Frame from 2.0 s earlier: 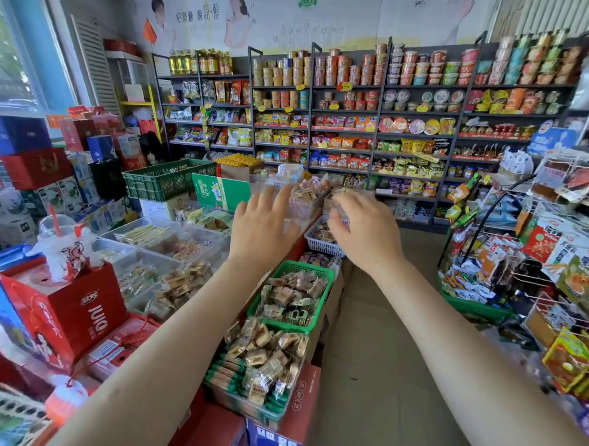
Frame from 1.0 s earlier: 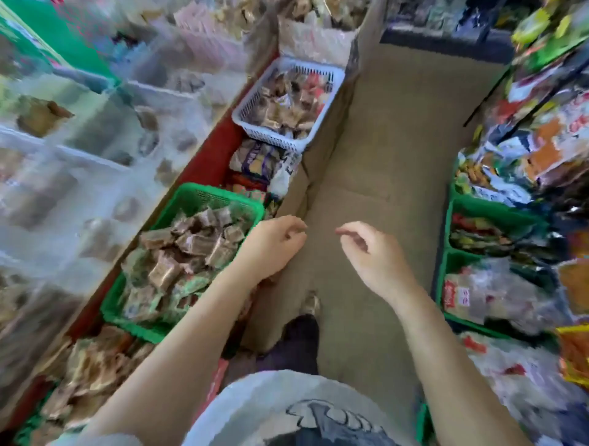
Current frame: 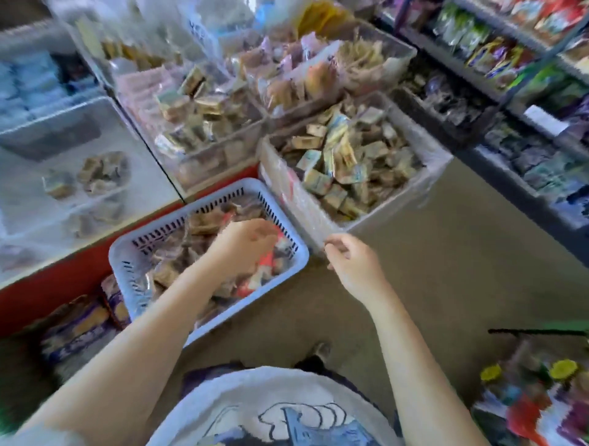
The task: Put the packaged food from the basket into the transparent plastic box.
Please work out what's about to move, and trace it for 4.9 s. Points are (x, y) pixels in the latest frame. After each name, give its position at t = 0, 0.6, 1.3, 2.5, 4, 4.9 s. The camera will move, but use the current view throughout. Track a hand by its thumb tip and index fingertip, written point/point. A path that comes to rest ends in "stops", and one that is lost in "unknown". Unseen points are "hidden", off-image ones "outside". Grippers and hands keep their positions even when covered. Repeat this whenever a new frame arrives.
wrapped cake with green label: hidden (340, 155) (351, 115) (97, 181) (67, 210) (67, 210)
wrapped cake with green label: hidden hidden hidden hidden (117, 170) (98, 176)
wrapped cake with green label: (172, 104) (172, 104) (172, 104) (172, 104) (159, 90) (123, 116)
left hand: (274, 232)/(277, 228) (336, 162)/(324, 146) (359, 86)/(354, 87) (85, 161)/(86, 174) (101, 146)/(84, 149) (128, 175)/(127, 197)
right hand: (328, 241)/(322, 239) (357, 155)/(360, 140) (374, 83)/(360, 97) (182, 164)/(182, 169) (147, 105)/(154, 109) (119, 108)/(114, 123)

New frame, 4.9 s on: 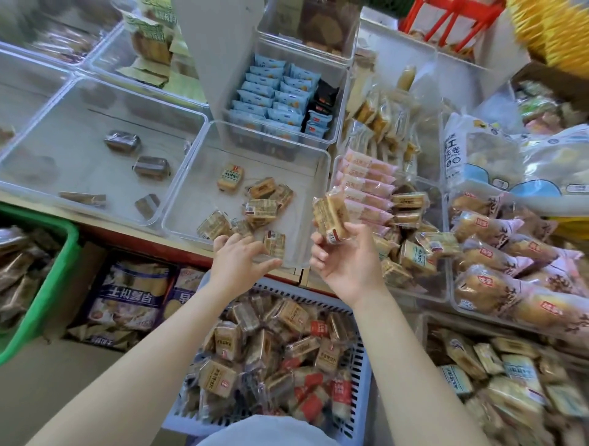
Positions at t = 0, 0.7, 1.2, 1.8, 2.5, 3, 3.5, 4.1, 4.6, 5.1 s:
wrapped cake with green label: hidden (334, 249) (336, 243) (331, 217) (249, 174) stops
wrapped cake with green label: hidden hidden hidden hidden (357, 251) (353, 243) (258, 212) (211, 196) stops
wrapped cake with green label: hidden hidden (395, 275) (395, 275) (395, 275) (395, 275) (395, 275) (389, 271) (391, 255) (307, 215)
left hand: (281, 258)/(263, 260) (282, 256)/(261, 259) (282, 257)/(263, 257) (281, 257)/(264, 256) (280, 254)/(263, 253) (294, 250)/(292, 247) (253, 223)/(244, 208) (301, 259)/(295, 260) (301, 260)/(295, 260) (269, 255)/(258, 243)
right hand: (336, 225)/(318, 223) (348, 239)/(352, 235) (332, 253)/(341, 252) (340, 207)/(311, 212) (359, 245)/(371, 238) (364, 249)/(373, 235) (311, 256)/(307, 231) (400, 280)/(401, 256) (397, 260)/(395, 254) (305, 213)/(301, 223)

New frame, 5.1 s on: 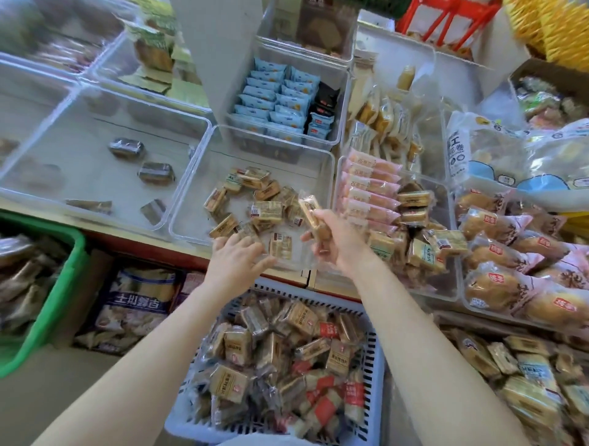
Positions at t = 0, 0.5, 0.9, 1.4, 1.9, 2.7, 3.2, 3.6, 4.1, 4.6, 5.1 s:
wrapped cake with green label: (313, 216) (268, 209) (268, 209) (268, 209) (268, 209) (268, 209) (268, 209) (268, 209) hidden hidden hidden
wrapped cake with green label: (381, 246) (381, 246) (378, 244) (315, 217) (240, 197) (240, 197) (240, 197) (240, 197) (240, 197) hidden hidden
wrapped cake with green label: (425, 255) (425, 255) (425, 255) (425, 255) (425, 255) (419, 254) (396, 259) (331, 246) (274, 231) (238, 195) hidden
wrapped cake with green label: (445, 242) (445, 242) (445, 242) (445, 242) (445, 242) (445, 242) (445, 242) (424, 236) (354, 251) (269, 213) (229, 205)
left hand: (275, 257)/(264, 246) (273, 254)/(255, 260) (275, 254)/(259, 260) (274, 255)/(259, 258) (274, 255)/(258, 257) (396, 262)/(401, 269) (395, 254)/(390, 241) (331, 250)/(326, 227) (271, 231)/(263, 212) (242, 231)/(233, 232) (245, 244)/(233, 254)
right hand: (311, 213)/(307, 224) (299, 214)/(300, 197) (362, 246)/(403, 235) (308, 220)/(326, 210) (275, 208)/(273, 206) (414, 268)/(432, 257) (429, 269)/(445, 227) (416, 238)/(417, 239) (360, 247)/(363, 248) (270, 207)/(280, 202) (333, 221)/(338, 207)

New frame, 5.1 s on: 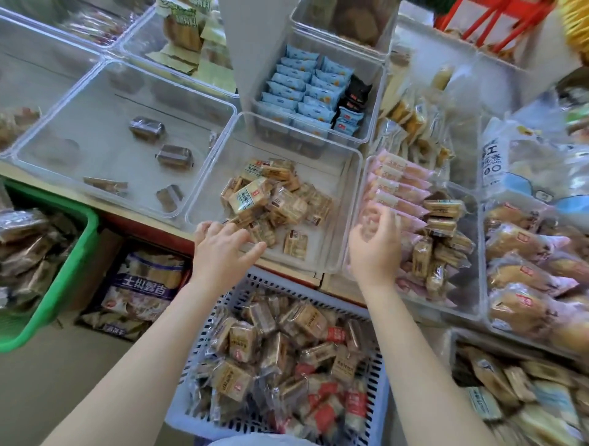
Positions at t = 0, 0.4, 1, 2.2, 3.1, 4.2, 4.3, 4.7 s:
wrapped cake with green label: (384, 253) (382, 252) (286, 171) (260, 162) stops
wrapped cake with green label: (421, 257) (421, 257) (421, 257) (450, 261) (308, 173) stops
wrapped cake with green label: (436, 278) (436, 278) (436, 278) hidden (434, 246) (309, 191) (298, 192) (298, 192)
left hand: (265, 241)/(250, 249) (299, 253)/(274, 254) (305, 254)/(272, 251) (345, 269)/(324, 275) (345, 270)/(321, 274) (297, 242)/(284, 245) (294, 243)/(284, 247) (300, 240)/(283, 235)
right hand: (361, 226)/(367, 211) (365, 249)/(391, 259) (291, 175)/(298, 185) (475, 273)/(456, 262) (435, 247)/(444, 245) (345, 200)/(333, 197) (351, 206)/(342, 200) (447, 250)/(476, 240)

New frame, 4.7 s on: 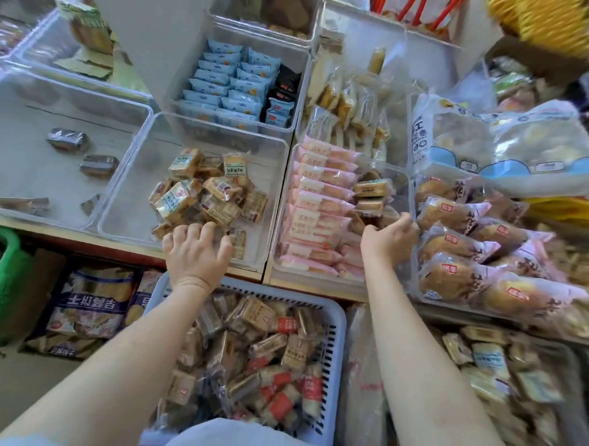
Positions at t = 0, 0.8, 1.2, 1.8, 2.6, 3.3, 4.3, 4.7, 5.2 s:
wrapped cake with green label: (390, 219) (370, 221) (361, 241) (289, 221) (241, 198) stops
wrapped cake with green label: hidden hidden hidden hidden (331, 255) (278, 229) (197, 202) stops
wrapped cake with green label: hidden hidden (381, 223) (381, 223) (381, 223) (381, 223) (382, 219) (381, 221) (316, 183)
left hand: (223, 236)/(211, 233) (219, 231)/(210, 239) (221, 230)/(212, 239) (280, 226)/(279, 217) (289, 257)/(290, 252) (273, 231)/(266, 228) (315, 234)/(297, 197) (314, 235)/(300, 197) (214, 232)/(208, 243)
right hand: (376, 228)/(402, 215) (367, 239)/(387, 215) (348, 252)/(368, 242) (310, 207)/(291, 217) (340, 271)/(342, 240) (332, 220)/(323, 249) (368, 231)/(377, 217) (383, 223)/(388, 230) (300, 207)/(302, 201)

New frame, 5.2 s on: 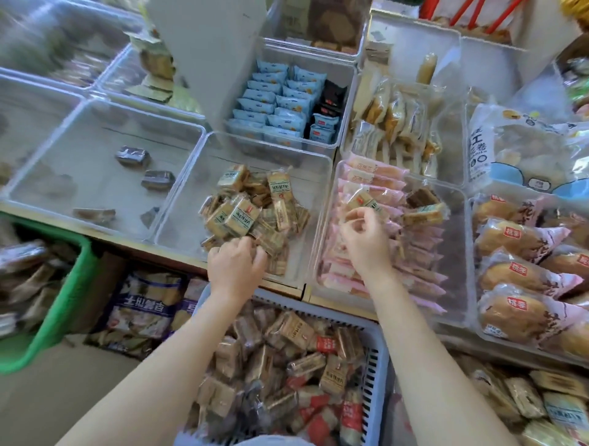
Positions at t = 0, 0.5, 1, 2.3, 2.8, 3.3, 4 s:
wrapped cake with green label: (361, 202) (329, 194) (257, 197) hidden hidden hidden hidden
wrapped cake with green label: hidden hidden hidden (280, 217) (259, 245) stops
wrapped cake with green label: (425, 215) (425, 215) (425, 215) (425, 215) (425, 225) (423, 226) (283, 178)
left hand: (257, 248)/(250, 258) (249, 248)/(245, 266) (258, 243)/(255, 250) (280, 220)/(261, 217) (331, 229)/(337, 231) (398, 221)/(384, 220) (246, 221)/(250, 217)
right hand: (344, 227)/(346, 221) (314, 195)/(332, 189) (357, 216)/(351, 213) (347, 240)/(338, 247) (417, 232)/(426, 215) (401, 241)/(422, 218) (291, 184)/(292, 193)

